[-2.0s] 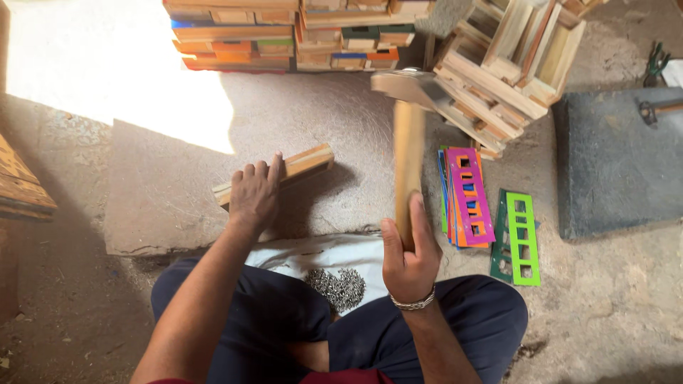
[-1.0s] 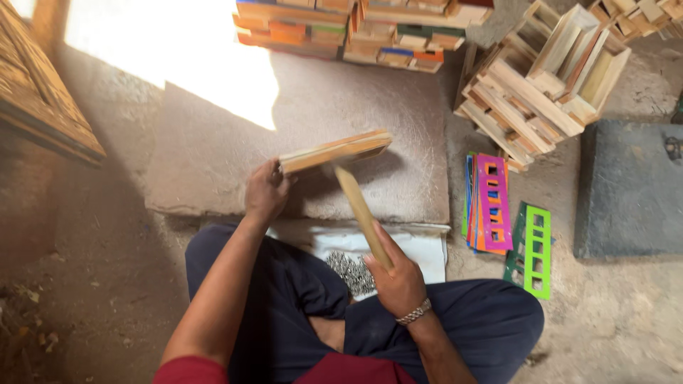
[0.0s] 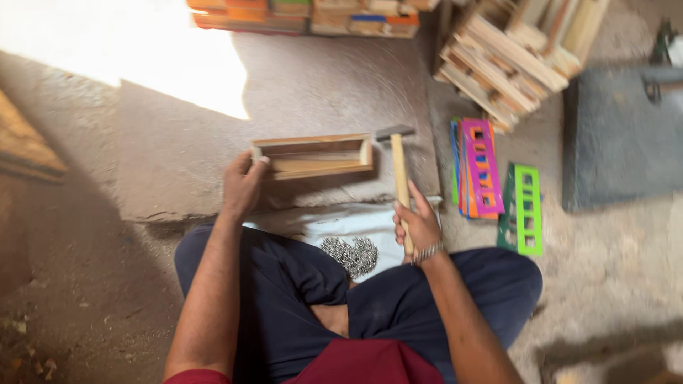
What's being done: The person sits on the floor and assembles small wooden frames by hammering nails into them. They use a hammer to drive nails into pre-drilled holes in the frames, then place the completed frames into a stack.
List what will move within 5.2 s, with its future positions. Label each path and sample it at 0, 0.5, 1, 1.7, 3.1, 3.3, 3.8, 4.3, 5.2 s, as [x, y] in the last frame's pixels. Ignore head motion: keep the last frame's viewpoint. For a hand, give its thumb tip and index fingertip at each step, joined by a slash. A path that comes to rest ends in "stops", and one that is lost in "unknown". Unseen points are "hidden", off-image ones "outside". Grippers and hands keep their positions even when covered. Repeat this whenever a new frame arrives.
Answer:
rectangular wooden frame: [314, 156] [302, 152] [300, 153] [308, 150] [307, 154] [306, 154] [299, 142] [302, 144] [292, 144]
pink switch plate: [482, 166] [482, 166] [479, 155] [420, 131] [306, 155] [306, 154] [299, 142] stops
left hand: [266, 155]/[265, 147] [277, 179]/[270, 163] [267, 185]/[274, 164] [263, 156]/[254, 149] [273, 188]/[238, 136] [262, 191]/[249, 130] [260, 185]/[237, 123] [269, 178]/[255, 162] [347, 267]/[348, 257]
right hand: [394, 205]/[405, 182] [413, 196]/[426, 178] [459, 186]/[475, 182] [419, 176]/[427, 168] [344, 182]/[359, 137] [347, 184]/[351, 131] [350, 164]/[342, 105] [336, 171]/[366, 116] [376, 230]/[407, 196]

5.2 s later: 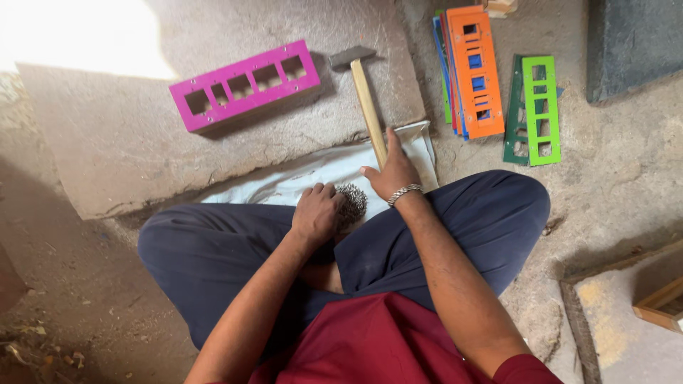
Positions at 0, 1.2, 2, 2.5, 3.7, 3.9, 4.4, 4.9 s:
wooden-handled hammer: [369, 113] [368, 93] [355, 76] [317, 36] [300, 51] [299, 45] [298, 55] outside
left hand: [339, 213]/[339, 202] [276, 55]/[281, 48] [289, 59]/[289, 57] [287, 53]/[290, 49] [291, 56]/[261, 24] [292, 57]/[260, 21] [291, 57]/[258, 17] [277, 53]/[250, 9]
right hand: [362, 168]/[392, 123] [351, 169]/[378, 135] [371, 132]/[356, 129] [348, 138]/[365, 97] [344, 139]/[349, 98] [347, 134]/[351, 94] [346, 139]/[350, 99] [388, 98]/[397, 74]

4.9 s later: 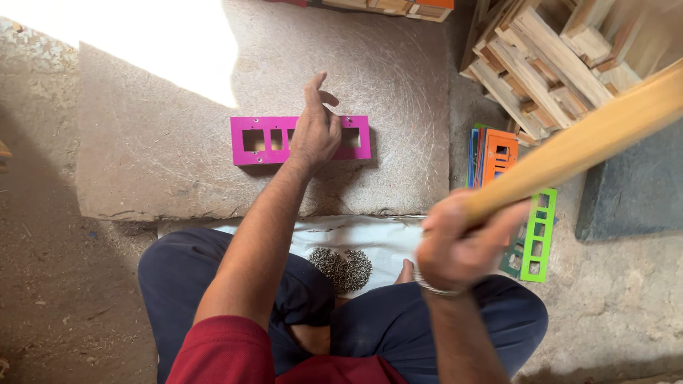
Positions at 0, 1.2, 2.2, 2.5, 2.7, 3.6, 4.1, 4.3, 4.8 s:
wooden-handled hammer: [592, 139] [406, 203] [399, 204] [398, 201] [399, 202] [405, 205] [408, 209] [409, 210] [413, 210]
small metal nail: hidden hidden hidden hidden hidden hidden [260, 112] [264, 114] [276, 115]
left hand: [329, 114]/[320, 72] [334, 114]/[325, 72] [259, 178]/[247, 103] [329, 270]/[331, 252] [333, 264]/[335, 257] [308, 205]/[302, 202] [254, 110]/[257, 108] [259, 112]/[261, 111] [274, 116]/[272, 121]
right hand: [430, 202]/[444, 184] [392, 231]/[415, 201] [394, 220]/[396, 201] [394, 218]/[395, 199] [394, 218]/[393, 201] [400, 223]/[400, 205] [403, 228]/[403, 208] [404, 228]/[404, 209] [399, 238]/[417, 211]

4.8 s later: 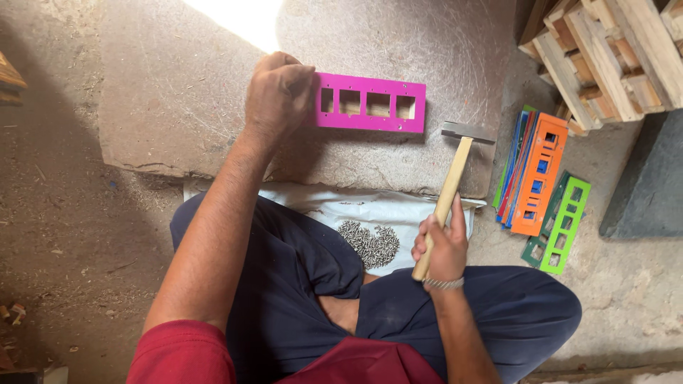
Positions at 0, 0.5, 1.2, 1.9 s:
wooden-handled hammer: [449, 192] [377, 141] [359, 117] [357, 125]
left hand: [313, 74]/[310, 79] [311, 72]/[309, 56] [309, 74]/[278, 28] [303, 72]/[268, 25]
right hand: [432, 219]/[452, 193] [371, 199]/[392, 161] [357, 176]/[371, 135] [359, 174]/[374, 132]

